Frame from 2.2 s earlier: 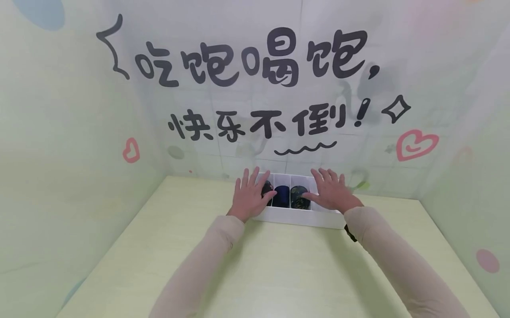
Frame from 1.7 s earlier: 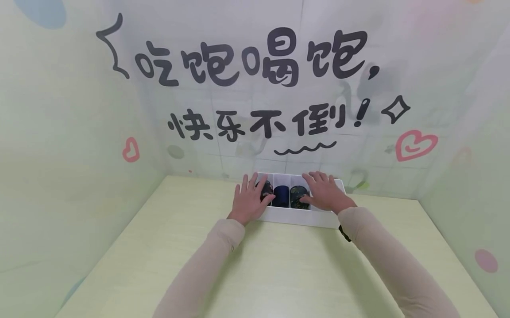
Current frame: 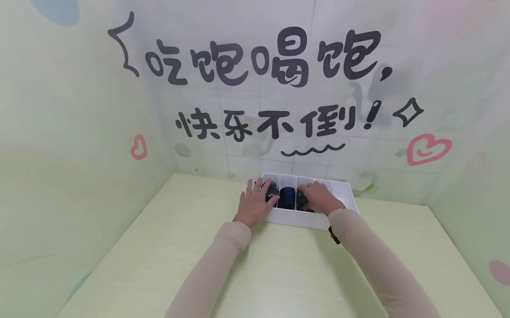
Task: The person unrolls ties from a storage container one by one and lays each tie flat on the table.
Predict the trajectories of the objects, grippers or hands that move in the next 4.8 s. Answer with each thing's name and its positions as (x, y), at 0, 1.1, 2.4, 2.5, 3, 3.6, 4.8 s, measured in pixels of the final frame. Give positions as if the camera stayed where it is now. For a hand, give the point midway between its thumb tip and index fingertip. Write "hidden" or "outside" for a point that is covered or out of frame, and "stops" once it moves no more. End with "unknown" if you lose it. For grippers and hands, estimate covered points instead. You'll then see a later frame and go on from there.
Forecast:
navy tie with gold floral pattern: (302, 200) (306, 195) (307, 201) (307, 204) (300, 217) (286, 236) (285, 240)
right hand: (293, 200) (296, 192) (302, 196) (302, 200) (298, 215) (286, 234) (284, 241)

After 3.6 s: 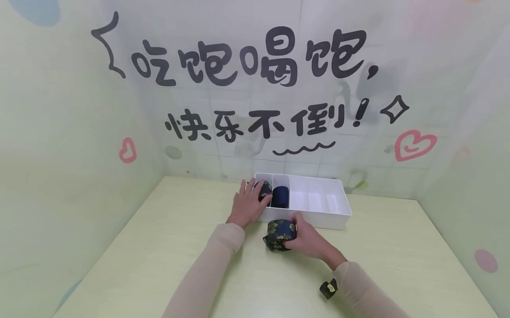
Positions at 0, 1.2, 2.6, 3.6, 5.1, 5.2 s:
left hand: (260, 187) (255, 182) (254, 234) (254, 239) (258, 242) (259, 242)

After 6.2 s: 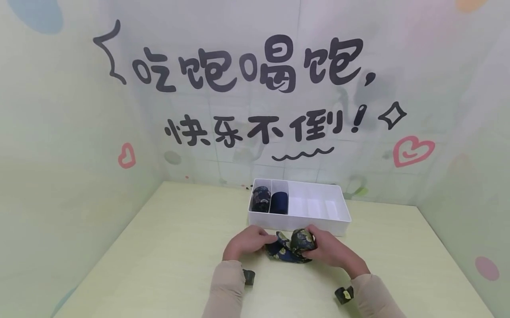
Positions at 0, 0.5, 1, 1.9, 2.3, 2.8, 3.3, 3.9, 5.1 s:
navy tie with gold floral pattern: (292, 247) (293, 247) (291, 248) (285, 249) (288, 249) (295, 250) (303, 250) (307, 250) (296, 251)
right hand: (296, 246) (296, 246) (293, 243) (286, 250) (289, 248) (299, 245) (316, 244) (324, 245) (310, 254)

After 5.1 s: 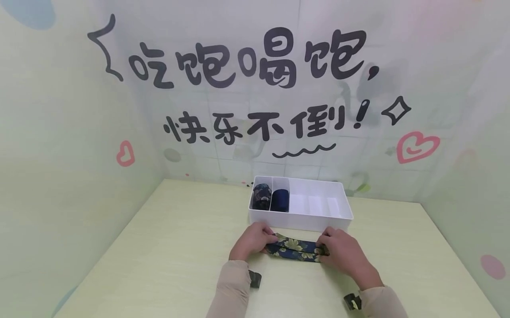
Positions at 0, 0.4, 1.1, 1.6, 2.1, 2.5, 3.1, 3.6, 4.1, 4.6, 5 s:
navy tie with gold floral pattern: (297, 250) (298, 249) (311, 252) (320, 251) (320, 251) (316, 251) (313, 250) (315, 251) (325, 252) (334, 252) (335, 252)
right hand: (312, 253) (315, 255) (328, 245) (354, 246) (351, 244) (336, 242) (339, 250) (343, 248) (361, 241) (376, 240) (381, 241)

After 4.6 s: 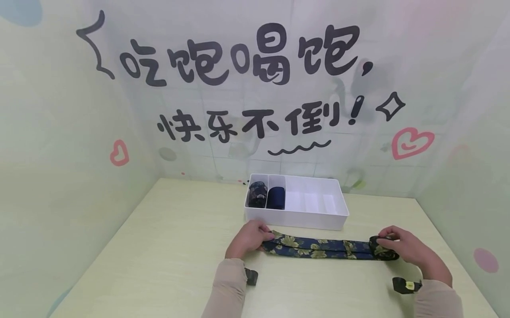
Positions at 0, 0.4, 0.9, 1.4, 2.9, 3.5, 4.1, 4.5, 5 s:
navy tie with gold floral pattern: (329, 249) (330, 249) (328, 251) (305, 239) (233, 236) stops
left hand: (265, 236) (265, 236) (260, 232) (236, 215) (162, 215) (166, 220) (161, 219) (199, 211) (236, 220)
right hand: (371, 236) (377, 238) (374, 239) (349, 232) (278, 232) (277, 234) (279, 231) (270, 230) (267, 236)

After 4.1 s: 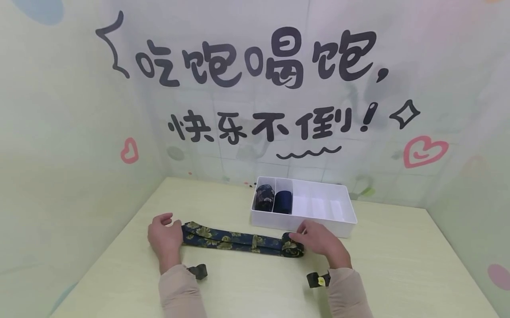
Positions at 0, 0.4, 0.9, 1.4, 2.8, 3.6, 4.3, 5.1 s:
navy tie with gold floral pattern: (241, 242) (239, 242) (239, 242) (242, 242) (244, 243) (246, 244) (253, 243) (253, 243)
left hand: (168, 218) (206, 212) (242, 223) (242, 233) (244, 237) stops
right hand: (286, 236) (276, 234) (273, 240) (272, 240) (274, 240) (290, 238) (318, 241) (309, 236)

